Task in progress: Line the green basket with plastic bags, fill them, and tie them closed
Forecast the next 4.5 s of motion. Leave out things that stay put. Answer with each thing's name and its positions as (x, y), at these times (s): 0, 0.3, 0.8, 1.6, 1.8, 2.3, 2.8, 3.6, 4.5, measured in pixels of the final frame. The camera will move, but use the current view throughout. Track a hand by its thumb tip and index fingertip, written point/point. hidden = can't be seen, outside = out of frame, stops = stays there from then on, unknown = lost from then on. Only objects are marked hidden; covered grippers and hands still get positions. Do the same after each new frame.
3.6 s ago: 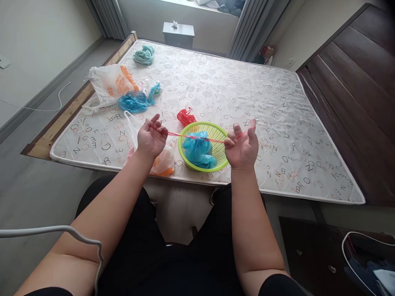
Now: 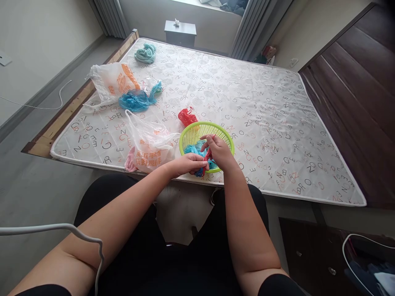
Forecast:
red string: (207, 158) (208, 155) (197, 146) (196, 150) (196, 152) (199, 145) (203, 145) (207, 154) (202, 139)
left hand: (210, 162)/(206, 171) (210, 161)/(205, 169) (201, 145)/(199, 153) (200, 145)/(198, 148) (198, 144)/(198, 146) (202, 147)/(202, 150) (205, 157)/(204, 161) (198, 152)/(203, 152) (190, 134)/(191, 140)
right hand: (206, 133)/(201, 140) (209, 133)/(205, 141) (209, 152)/(206, 148) (200, 154)/(202, 154) (197, 158)/(199, 160) (205, 143)/(204, 147) (201, 153)/(194, 150) (199, 142)/(195, 147) (246, 125)/(241, 134)

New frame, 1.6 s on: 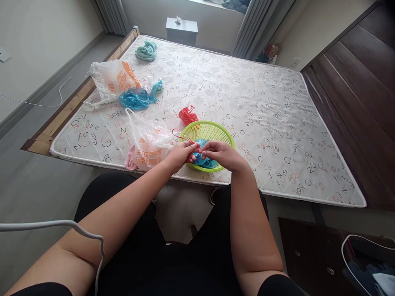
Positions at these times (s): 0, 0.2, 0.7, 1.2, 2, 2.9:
red string: (196, 150) (197, 151) (200, 144) (204, 144) (208, 154) (202, 139)
left hand: (201, 144)/(199, 147) (199, 143)/(199, 145) (203, 146)/(202, 149) (206, 156)/(204, 160) (199, 152)/(204, 151) (190, 133)/(192, 139)
right hand: (201, 153)/(202, 154) (197, 157)/(200, 159) (206, 143)/(205, 147) (202, 153)/(194, 150) (200, 141)/(196, 147) (247, 125)/(242, 133)

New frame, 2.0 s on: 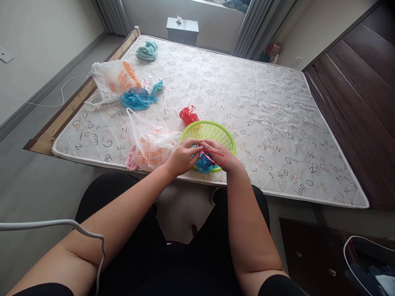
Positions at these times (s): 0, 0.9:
red string: (209, 154) (203, 139)
left hand: (200, 152)/(205, 151) (191, 133)/(193, 139)
right hand: (201, 141)/(196, 147) (249, 125)/(243, 133)

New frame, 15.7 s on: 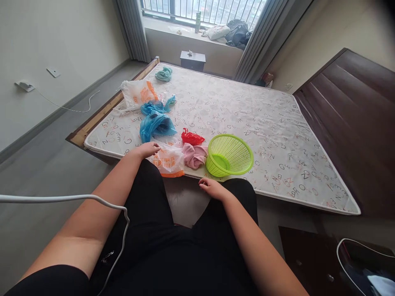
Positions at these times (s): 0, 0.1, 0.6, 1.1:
left hand: (161, 150)/(159, 151) (160, 151)/(157, 152) (159, 167)/(153, 169) (173, 171)/(165, 174)
right hand: (200, 185)/(198, 186) (198, 187)/(197, 188) (200, 190)/(206, 195) (196, 194)/(204, 198)

